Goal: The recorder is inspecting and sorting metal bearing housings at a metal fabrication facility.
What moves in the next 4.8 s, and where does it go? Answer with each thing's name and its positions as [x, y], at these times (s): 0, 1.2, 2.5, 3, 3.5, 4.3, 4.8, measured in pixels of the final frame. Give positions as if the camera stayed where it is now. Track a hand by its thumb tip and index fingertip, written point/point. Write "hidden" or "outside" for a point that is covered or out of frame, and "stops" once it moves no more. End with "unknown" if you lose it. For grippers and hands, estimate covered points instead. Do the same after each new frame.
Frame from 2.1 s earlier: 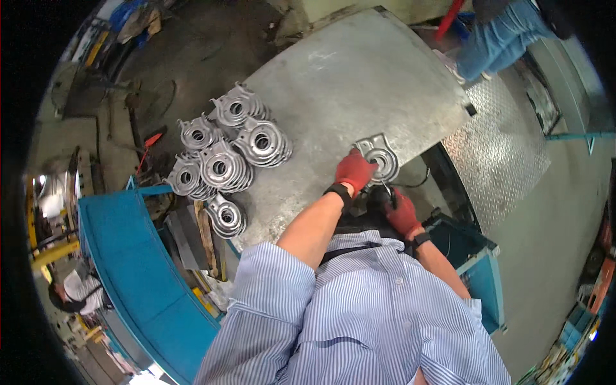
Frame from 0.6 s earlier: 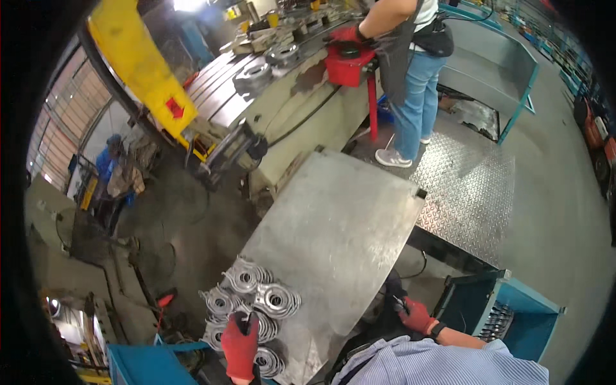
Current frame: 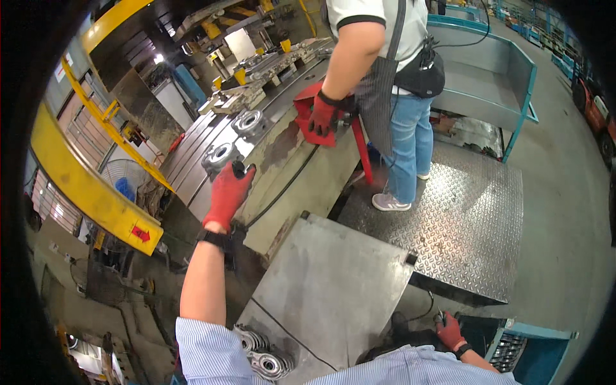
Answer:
handheld deburring tool: [441, 319] [454, 316] [404, 350] [377, 374] [371, 371] stops
stamped metal bearing housing: [221, 157] [221, 157] [350, 319] [349, 351] stops
stamped metal bearing housing: [249, 124] [254, 123] [347, 330] stops
left hand: [255, 168]/[242, 168] [279, 139]/[273, 117] [338, 331]/[331, 332] [336, 363]/[336, 366] [345, 361]/[342, 364] stops
right hand: [437, 324]/[444, 314] [449, 319]/[453, 316] [404, 357]/[407, 343] [378, 380]/[377, 366] [370, 377]/[373, 366] stops

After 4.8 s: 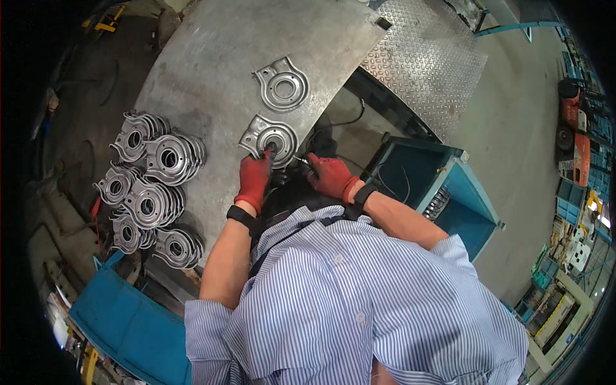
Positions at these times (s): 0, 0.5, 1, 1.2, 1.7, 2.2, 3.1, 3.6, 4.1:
handheld deburring tool: [308, 166] [306, 164] [306, 163] [307, 163] [329, 149] [340, 146] [330, 134] [323, 134] [323, 130]
stamped metal bearing housing: [271, 142] [272, 140] [274, 141] [275, 140] [260, 166] [145, 198] hidden hidden hidden
stamped metal bearing housing: [283, 87] [283, 87] [283, 87] [283, 87] [283, 87] [283, 87] [290, 110] stops
left hand: [269, 148]/[268, 159] [267, 149]/[268, 159] [272, 147]/[266, 159] [275, 147]/[268, 161] [256, 165]/[247, 166] [159, 187]/[158, 196] [278, 115]/[263, 122] [286, 115]/[264, 120] [288, 114]/[263, 117]
right hand: [308, 175]/[311, 159] [306, 174]/[312, 160] [308, 173]/[313, 158] [308, 173]/[312, 155] [329, 159]/[329, 138] [340, 155]/[340, 135] [332, 143]/[334, 129] [325, 146]/[328, 132] [327, 142]/[330, 130]

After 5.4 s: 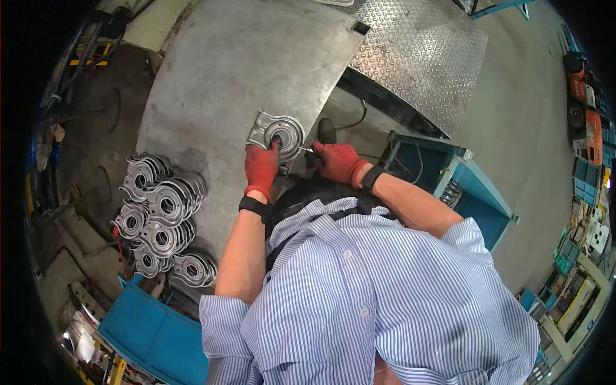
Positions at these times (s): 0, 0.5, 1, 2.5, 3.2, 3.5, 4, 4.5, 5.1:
handheld deburring tool: [313, 154] [317, 154] [343, 130] [350, 132] [399, 122] [393, 121] [389, 125] [368, 136] [356, 145]
stamped metal bearing housing: [279, 137] [281, 135] [283, 149] hidden hidden hidden hidden hidden hidden
stamped metal bearing housing: hidden hidden hidden hidden hidden hidden hidden [224, 101] [267, 121]
stamped metal bearing housing: hidden hidden hidden hidden hidden hidden hidden [227, 107] [267, 126]
left hand: [277, 141]/[259, 142] [281, 139]/[260, 140] [284, 153]/[260, 158] [81, 123]/[64, 127] unknown
right hand: [316, 164]/[316, 149] [317, 163]/[320, 149] [338, 143]/[340, 129] [355, 140]/[358, 126] [394, 126]/[400, 121] [390, 122]/[395, 118] [384, 127]/[390, 120] [364, 142]/[371, 130] [352, 153]/[358, 138]

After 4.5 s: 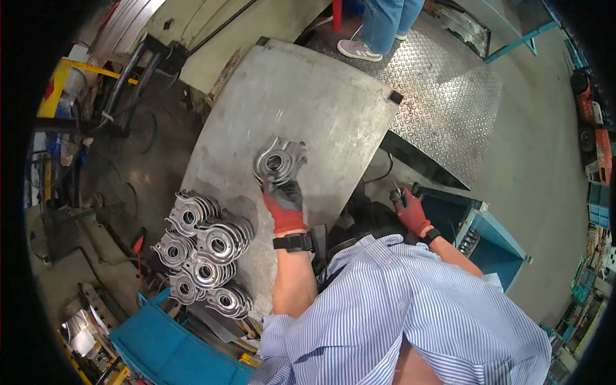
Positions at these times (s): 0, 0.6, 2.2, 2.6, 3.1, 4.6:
handheld deburring tool: [398, 195] [387, 204] [339, 246] [334, 246] [335, 246] [339, 239]
stamped metal bearing housing: [277, 161] [314, 182] [306, 229] stops
stamped metal bearing housing: [279, 166] [313, 187] stops
left hand: [267, 173]/[270, 164] [296, 194]/[284, 187] [304, 232]/[293, 230] [301, 233]/[292, 230] [300, 234]/[294, 228] [304, 238]/[297, 234]
right hand: [394, 201]/[400, 190] [384, 212]/[389, 197] [340, 255]/[343, 243] [339, 257]/[341, 244] [335, 255]/[338, 242] [340, 246]/[338, 230]

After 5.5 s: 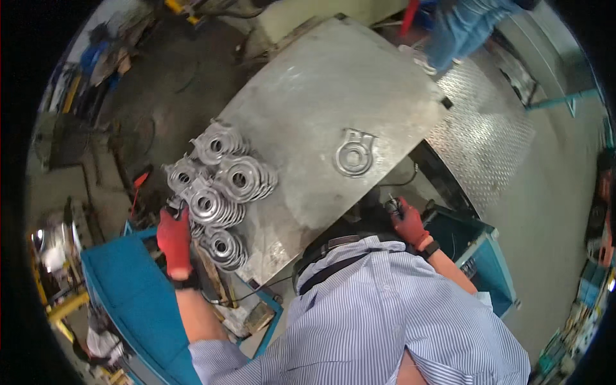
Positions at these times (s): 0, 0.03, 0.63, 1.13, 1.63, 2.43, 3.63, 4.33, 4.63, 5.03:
handheld deburring tool: [394, 206] [395, 206] [408, 209] [381, 203] [377, 194] [374, 196] [379, 193] [408, 190] [404, 187] [412, 181]
stamped metal bearing housing: [354, 155] [354, 155] [351, 156] [354, 165] [354, 166] [353, 166] [358, 166] [282, 173] [221, 178] [238, 165]
left hand: [192, 208]/[175, 210] [196, 204]/[179, 205] [340, 154]/[329, 148] [350, 168]/[334, 170] [351, 169]/[339, 161] [349, 168]/[339, 161] [357, 171]/[335, 170] [282, 186]/[270, 182] [222, 188]/[213, 192] [223, 78]/[198, 75]
right hand: [390, 214]/[395, 199] [393, 215]/[397, 200] [404, 215]/[412, 201] [380, 209]/[384, 200] [376, 205]/[381, 193] [374, 204]/[379, 194] [377, 204]/[382, 188] [402, 192]/[405, 182] [402, 194]/[406, 181] [408, 189]/[414, 177]

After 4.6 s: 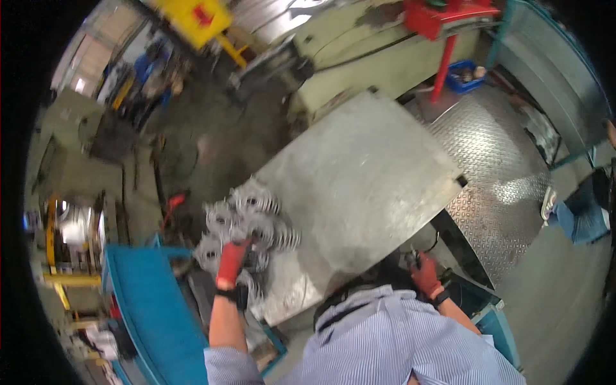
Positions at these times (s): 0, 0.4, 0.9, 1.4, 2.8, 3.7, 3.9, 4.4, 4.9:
handheld deburring tool: [413, 259] [421, 254] [449, 265] [447, 279] [425, 274] [388, 278] [372, 286] [359, 280] [358, 280]
stamped metal bearing housing: [253, 231] [267, 229] hidden hidden hidden hidden hidden hidden hidden
stamped metal bearing housing: hidden outside outside outside [360, 220] [343, 242] [339, 255] stops
stamped metal bearing housing: hidden outside outside outside [359, 224] [371, 228] stops
left hand: [253, 238]/[245, 239] [261, 157]/[242, 148] [345, 0]/outside outside [356, 237]/[362, 237] [332, 247]/[331, 252] [329, 261]/[327, 269] [338, 260]/[332, 267] [336, 258]/[328, 266]
right hand: [410, 265]/[416, 253] [416, 261]/[424, 250] [445, 268]/[450, 267] [438, 286]/[444, 277] [421, 279]/[427, 271] [383, 286]/[394, 274] [368, 294]/[376, 282] [357, 289]/[365, 277] [357, 292]/[363, 278]

